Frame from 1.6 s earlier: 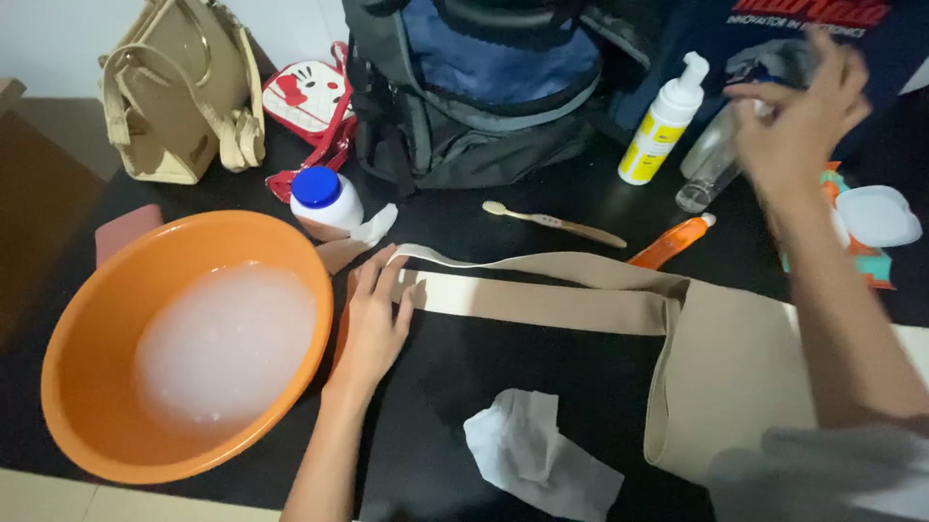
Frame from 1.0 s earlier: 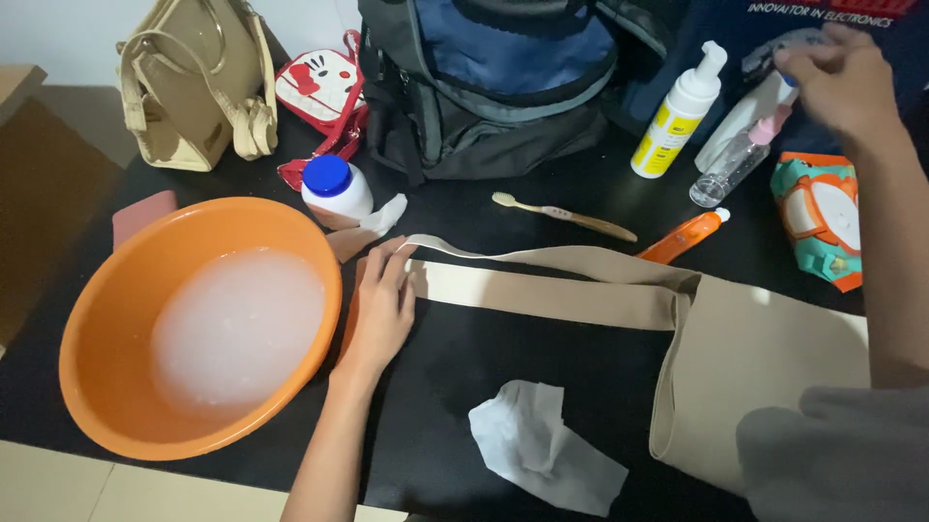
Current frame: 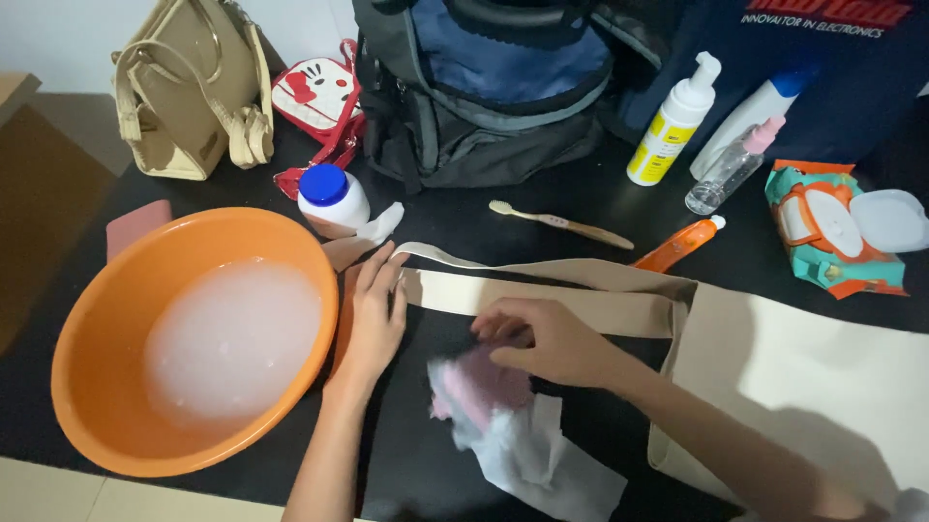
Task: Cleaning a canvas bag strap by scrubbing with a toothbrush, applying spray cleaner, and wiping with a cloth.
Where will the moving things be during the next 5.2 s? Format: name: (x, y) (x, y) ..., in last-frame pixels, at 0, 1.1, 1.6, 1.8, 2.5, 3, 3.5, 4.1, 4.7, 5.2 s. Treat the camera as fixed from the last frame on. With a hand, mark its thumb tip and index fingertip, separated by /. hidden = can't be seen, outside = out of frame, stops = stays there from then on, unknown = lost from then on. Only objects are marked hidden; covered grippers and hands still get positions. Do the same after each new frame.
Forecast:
pink and grey cloth: (476, 389) (482, 391) (482, 391) (482, 391) (482, 391) (482, 391) (458, 399) (435, 299) (436, 276) (485, 309)
clear spray bottle with pink top: (730, 170) (540, 272) (507, 292) (526, 291) (739, 282) (734, 170) stops
cream canvas tote bag with straps: (552, 294) (552, 294) (552, 294) (552, 294) (552, 294) (552, 294) (552, 294) (547, 303) (548, 304) (589, 308)
right hand: (490, 356)/(474, 333) (531, 304)/(513, 234) (523, 313)/(485, 283) (538, 307)/(502, 280) (741, 293)/(709, 238) (729, 169)/(839, 81) (464, 408)/(448, 356) (429, 305)/(415, 294) (401, 291)/(394, 289) (494, 328)/(474, 312)

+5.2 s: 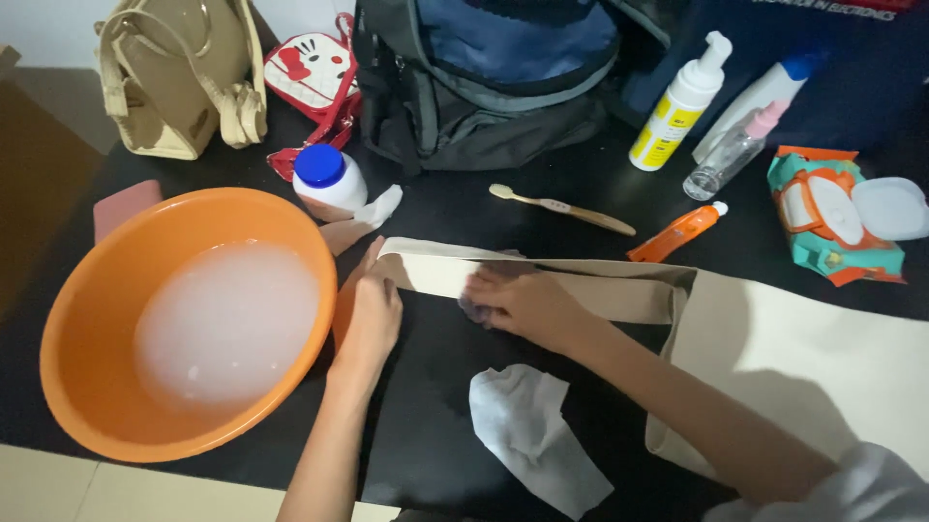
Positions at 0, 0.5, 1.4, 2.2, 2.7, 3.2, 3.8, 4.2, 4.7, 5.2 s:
pink and grey cloth: (482, 294) (599, 319) (526, 288) (476, 272) (556, 272) (648, 272) (679, 269) (685, 272) (293, 233) (260, 330)
cream canvas tote bag with straps: (588, 293) (533, 286) (500, 282) (573, 290) (529, 287) (534, 287) (540, 290) (542, 290) (579, 281) (544, 291)
left hand: (384, 278)/(387, 240) (386, 281)/(392, 244) (395, 283)/(403, 263) (398, 287)/(401, 274) (394, 282)/(395, 257) (401, 277)/(396, 269) (419, 273)/(415, 271) (429, 266)/(415, 265) (488, 297)/(483, 291) (503, 303)/(500, 279)
right hand: (491, 313)/(471, 298) (602, 294)/(592, 297) (525, 300)/(509, 278) (463, 280)/(459, 292) (637, 313)/(641, 315) (657, 267)/(634, 239) (708, 248)/(712, 244) (741, 225)/(725, 226) (316, 228)/(311, 202) (277, 320)/(270, 319)

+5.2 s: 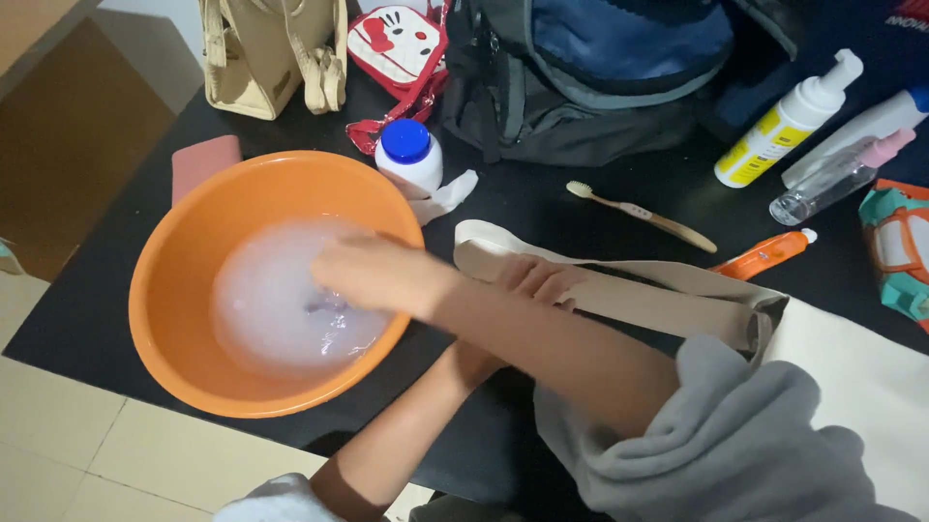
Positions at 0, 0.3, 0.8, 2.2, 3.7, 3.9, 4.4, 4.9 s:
pink and grey cloth: (331, 302) (318, 276) (312, 287) (323, 227) (275, 235) (281, 216) (307, 252) hidden
left hand: (577, 304)/(577, 281) (575, 301)/(576, 280) (555, 315)/(554, 301) (556, 272)/(563, 265) (555, 284)/(565, 273) (551, 280)/(566, 272) (550, 280)/(564, 272) (567, 284)/(571, 272)
right hand: (345, 293)/(338, 291) (300, 270)/(289, 265) (266, 263)/(289, 253) (282, 209)/(295, 192) (278, 245)/(267, 205) (265, 203)/(281, 209) (270, 261)/(250, 213) (260, 174)/(322, 249)

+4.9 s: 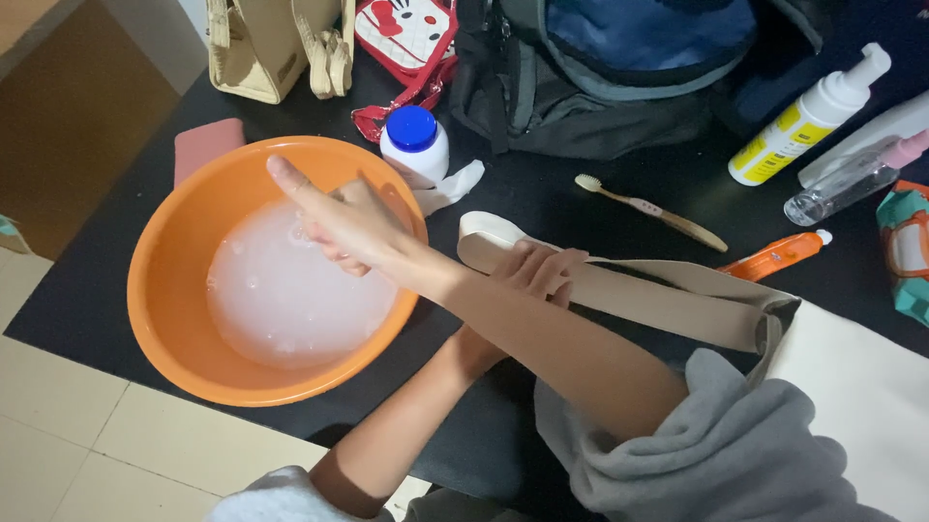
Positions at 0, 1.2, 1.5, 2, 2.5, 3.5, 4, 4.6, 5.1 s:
pink and grey cloth: hidden hidden hidden hidden (132, 71) (641, 290) (672, 273) (693, 294) (643, 353)
cream canvas tote bag with straps: (617, 294) (618, 297) (620, 295) (621, 289) (475, 257) (761, 346) stops
left hand: (578, 279)/(583, 267) (568, 277)/(583, 257) (563, 276)/(574, 256) (558, 278)/(560, 259) (556, 276)/(552, 262) (610, 290)/(604, 284) (567, 255)/(564, 262) (633, 254)/(624, 270) (625, 254)/(616, 267)
right hand: (268, 157)/(330, 237) (271, 154)/(329, 225) (290, 162)/(323, 223) (270, 144)/(301, 211) (86, 99)/(36, 42) (656, 260)/(672, 270) (771, 252)/(757, 268) (690, 358)/(704, 233) (663, 382)/(614, 330)

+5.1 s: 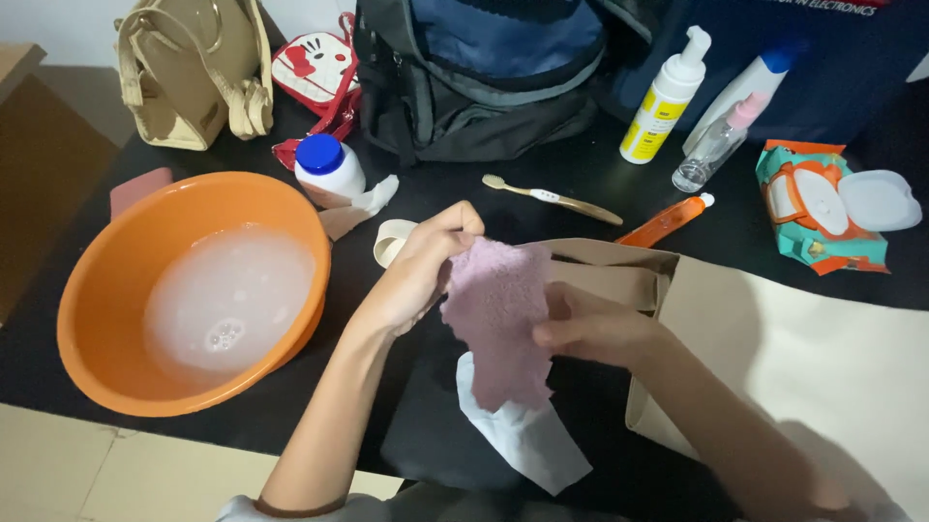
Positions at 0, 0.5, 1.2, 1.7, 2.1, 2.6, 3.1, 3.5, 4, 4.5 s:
pink and grey cloth: (501, 319) (512, 272) (518, 287) (592, 289) (445, 251) (521, 338) (686, 236) (636, 177) (772, 127) (795, 31)
cream canvas tote bag with straps: (581, 276) (571, 283) (452, 268) (508, 275) (529, 278) (518, 276) (532, 296) (521, 287) (518, 278) (509, 278)
left hand: (472, 236)/(470, 248) (394, 260)/(401, 252) (384, 263)/(388, 266) (382, 253)/(393, 250) (392, 243)/(386, 229) (386, 261)/(392, 251) (552, 388)/(547, 378) (528, 367)/(532, 336) (389, 291)/(391, 273) (390, 292)/(397, 278)
right hand: (506, 339)/(487, 306) (474, 322)/(499, 321) (472, 353)/(497, 277) (494, 342)/(574, 274) (376, 317)/(390, 268) (554, 329)/(529, 321) (668, 256)/(688, 253) (630, 200)/(635, 192) (774, 101)/(794, 70) outside/(848, 4)

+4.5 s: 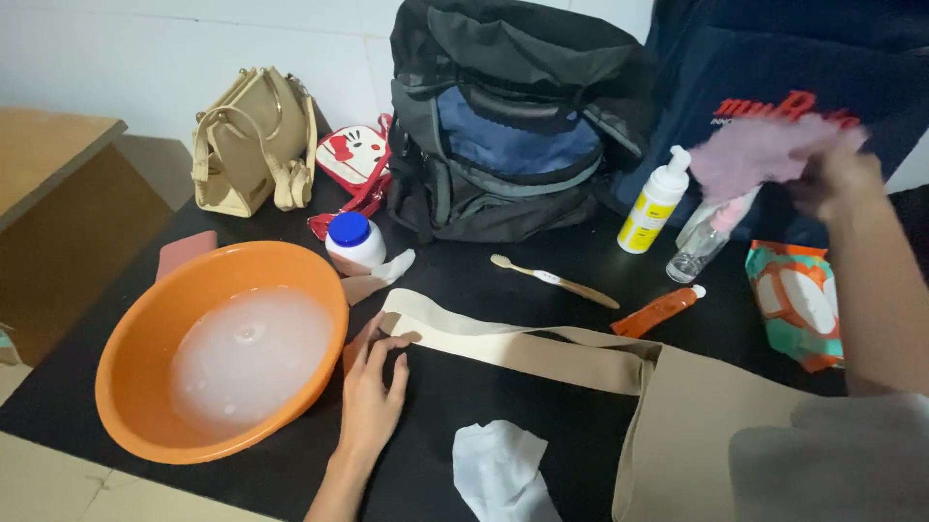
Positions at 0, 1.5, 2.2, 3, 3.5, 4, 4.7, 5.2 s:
pink and grey cloth: (762, 152) (752, 176) stops
cream canvas tote bag with straps: (511, 349) (543, 367) (548, 366) (550, 365) (541, 367) stops
white and yellow foam pump bottle: (653, 204) (653, 204) (653, 204) (653, 204) (653, 204) (653, 204) (637, 198) (618, 228)
left hand: (400, 355)/(408, 342) (436, 329)/(446, 321) (542, 357)/(536, 319) (542, 346)/(523, 318) (441, 300)/(451, 291) (414, 296)/(426, 288) (411, 297)/(419, 285) (410, 294)/(418, 286)
right hand: (845, 131)/(810, 132) (760, 328)/(741, 287) (604, 330)/(593, 324) (597, 342)/(584, 323) (691, 272)/(684, 254) (669, 218)/(705, 164) (613, 193)/(658, 170) (592, 230)/(638, 193)

